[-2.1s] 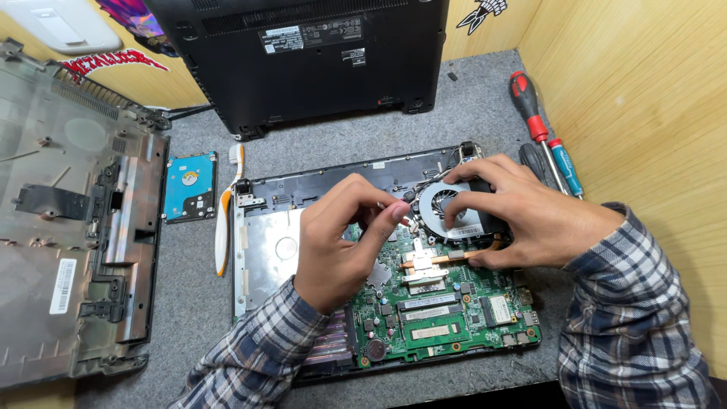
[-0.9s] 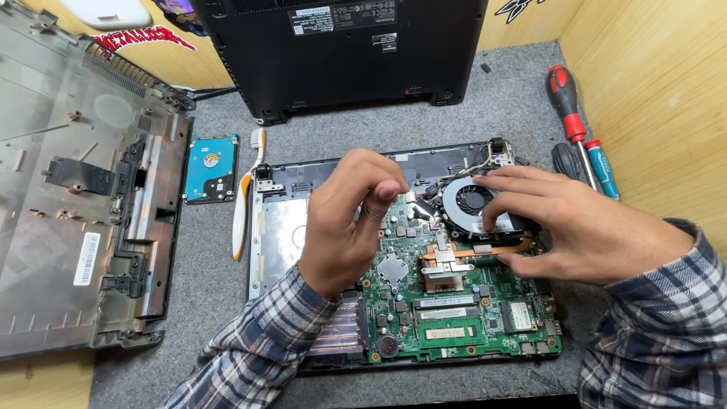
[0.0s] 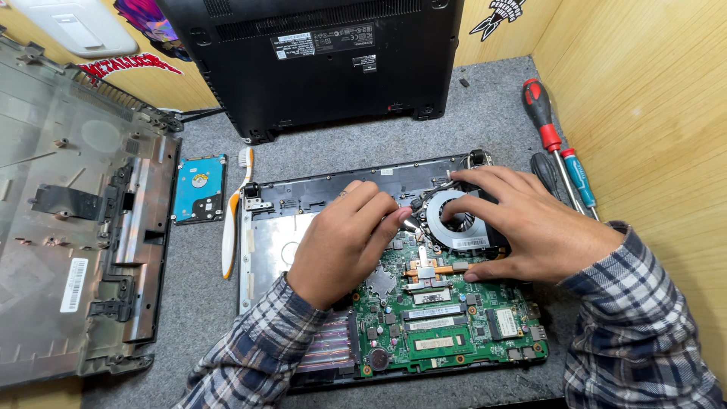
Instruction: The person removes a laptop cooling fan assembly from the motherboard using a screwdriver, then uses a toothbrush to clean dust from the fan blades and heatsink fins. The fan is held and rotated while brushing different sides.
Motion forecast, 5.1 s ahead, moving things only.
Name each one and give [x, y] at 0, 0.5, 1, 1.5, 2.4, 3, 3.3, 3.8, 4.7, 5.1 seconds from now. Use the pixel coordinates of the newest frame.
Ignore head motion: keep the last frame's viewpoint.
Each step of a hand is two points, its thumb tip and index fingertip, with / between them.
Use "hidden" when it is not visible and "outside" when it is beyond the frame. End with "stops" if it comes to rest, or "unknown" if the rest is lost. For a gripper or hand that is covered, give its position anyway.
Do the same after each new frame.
right hand: [469, 278]/[448, 221] [470, 274]/[439, 214] [475, 274]/[437, 209] [467, 272]/[443, 212] [490, 279]/[462, 197] [487, 273]/[464, 204] [487, 273]/[480, 215] [482, 294]/[476, 219] [487, 289]/[450, 188] [459, 303]/[459, 189]

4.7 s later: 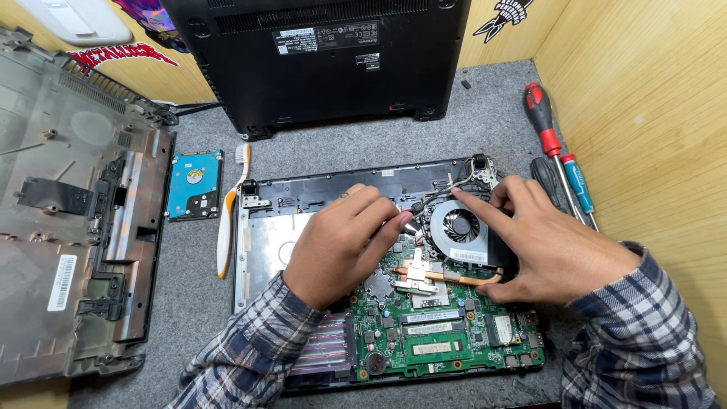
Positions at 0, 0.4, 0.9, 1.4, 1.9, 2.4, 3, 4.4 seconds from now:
laptop cooling fan with copper heatsink: [460, 237] [460, 238] [460, 238] [470, 237] [488, 231] [472, 237] [477, 232] [471, 229]
left hand: [406, 217]/[390, 226] [408, 218]/[391, 225] [411, 220]/[392, 227] [402, 213]/[386, 223] [404, 215]/[387, 225] [423, 225]/[428, 226] [423, 226]/[430, 230] [436, 250]/[443, 243]
right hand: [485, 293]/[451, 190] [457, 306]/[460, 191] [465, 291]/[467, 199] [481, 296]/[475, 198] [497, 291]/[495, 191] [477, 288]/[474, 200] [481, 285]/[484, 200] [470, 283]/[484, 193]

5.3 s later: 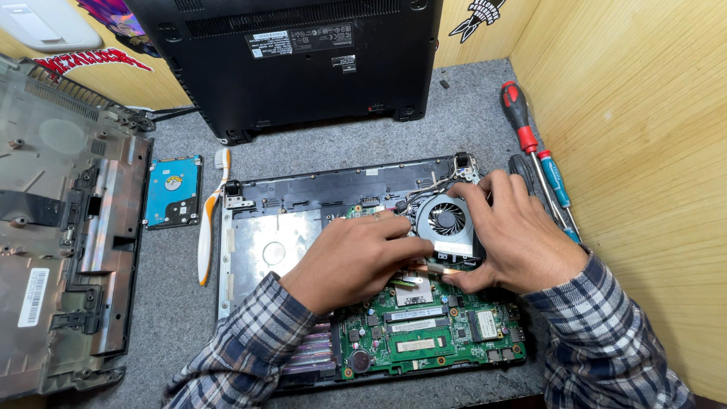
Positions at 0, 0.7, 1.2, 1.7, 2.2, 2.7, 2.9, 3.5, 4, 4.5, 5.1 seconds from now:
laptop cooling fan with copper heatsink: [446, 231] [447, 233] [446, 236] [460, 224] [471, 181] [372, 231] [370, 234] [370, 213] [373, 214] [377, 211] [381, 207]
thin black cable: [420, 193] [405, 208] [367, 166] [324, 173] [373, 317] stops
left hand: [417, 260]/[426, 249] [375, 191]/[385, 193] [348, 167]/[349, 164] [289, 158]/[304, 166] [246, 153]/[257, 165] [333, 208]/[344, 212] [342, 221]/[347, 223] [331, 205]/[338, 212] [336, 208]/[343, 209] [335, 237]/[338, 243] [337, 238]/[338, 239]
right hand: [445, 285]/[453, 193] [448, 291]/[451, 192] [454, 290]/[451, 195] [471, 283]/[462, 182] [469, 233]/[478, 139] [387, 288]/[373, 181] [386, 290]/[367, 191] [413, 208]/[416, 147] [390, 223]/[387, 182] [394, 219]/[394, 175] [396, 216]/[397, 172]

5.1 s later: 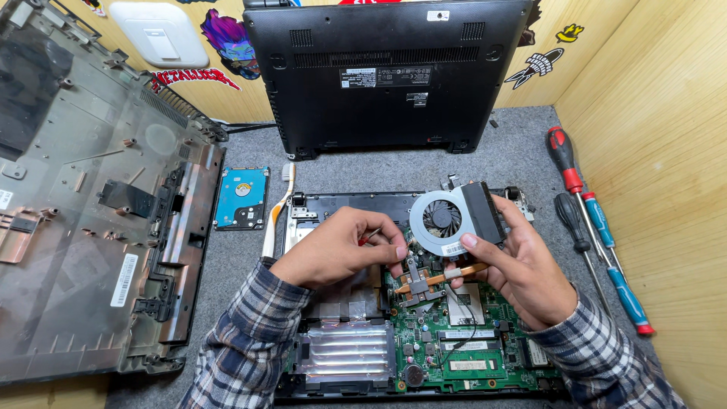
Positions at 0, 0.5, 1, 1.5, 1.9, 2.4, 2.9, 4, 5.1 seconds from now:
laptop cooling fan with copper heatsink: [449, 229] [449, 227] [455, 224] [445, 237] [446, 235] [493, 217] [477, 263] [447, 252] [530, 176]
left hand: [406, 254]/[405, 255] [409, 247]/[406, 254] [414, 236]/[411, 245] [421, 234]/[410, 245] [422, 232]/[408, 243] [429, 258]/[421, 244] [389, 212]/[404, 210] [350, 194]/[385, 188] [257, 251]/[271, 216]
right hand: [464, 239]/[463, 199] [467, 236]/[472, 191] [473, 235]/[488, 186] [461, 247]/[473, 195] [461, 249]/[472, 195] [502, 233]/[538, 203] [499, 274]/[497, 245] [457, 265]/[449, 216] [534, 201]/[562, 164]

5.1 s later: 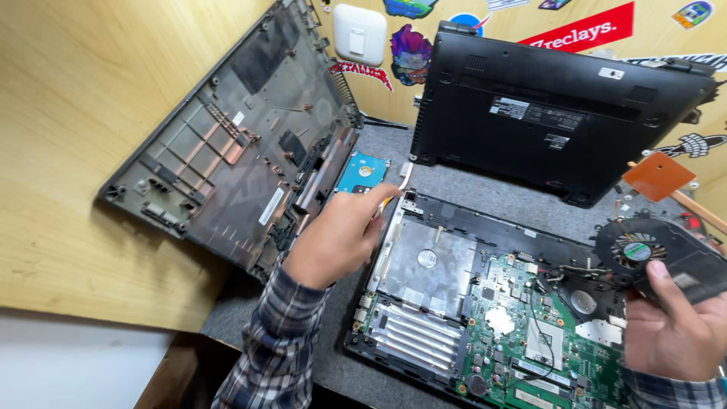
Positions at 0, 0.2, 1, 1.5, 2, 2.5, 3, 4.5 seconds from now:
laptop cooling fan with copper heatsink: [659, 241] [644, 235] [594, 259] [580, 261] [561, 275] [555, 284] [560, 286] [571, 267]
orange and white toothbrush: [392, 199] [392, 199] [365, 191] [475, 200] [498, 255] [488, 247] [510, 280] [529, 276]
left hand: [377, 219]/[399, 194] [330, 254]/[348, 232] [362, 204]/[373, 184] [481, 229]/[511, 202] [482, 248]/[529, 238] [462, 242]/[512, 228] [498, 259]/[536, 256] [521, 276]/[543, 276]
right hand: [656, 265]/[701, 239] [651, 257]/[646, 240] [596, 271]/[618, 232] [585, 274]/[594, 225] [558, 285]/[570, 239] [550, 287]/[562, 236] [549, 298]/[563, 238] [578, 268]/[593, 222]

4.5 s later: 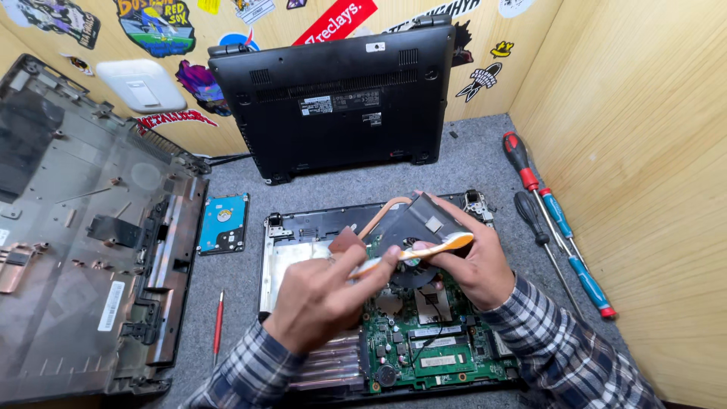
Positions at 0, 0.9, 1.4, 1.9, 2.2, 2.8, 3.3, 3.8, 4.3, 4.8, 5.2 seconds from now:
laptop cooling fan with copper heatsink: [415, 239] [407, 269] [403, 279] [405, 276] [403, 272] [406, 272] [405, 275] [402, 280] [408, 271] stops
orange and white toothbrush: [403, 256] [336, 225] [367, 244] [388, 265] [385, 257] [374, 256] [348, 244] [330, 254] [395, 297] [396, 301] [354, 249]
left hand: [372, 269]/[390, 261] [292, 229]/[332, 216] [337, 251]/[361, 236] [362, 269]/[383, 258] [355, 258]/[377, 253] [340, 259]/[367, 257] [305, 246]/[339, 243] [320, 272]/[330, 225] [367, 280]/[384, 243] [367, 295]/[378, 254] [336, 258]/[332, 248]
right hand: [416, 239]/[418, 191] [405, 273]/[398, 223] [400, 280]/[388, 230] [401, 287]/[390, 234] [400, 280]/[389, 231] [403, 281]/[391, 228] [404, 280]/[393, 228] [400, 285]/[387, 231] [402, 283]/[390, 232] [401, 283]/[389, 235] [410, 270]/[401, 229]

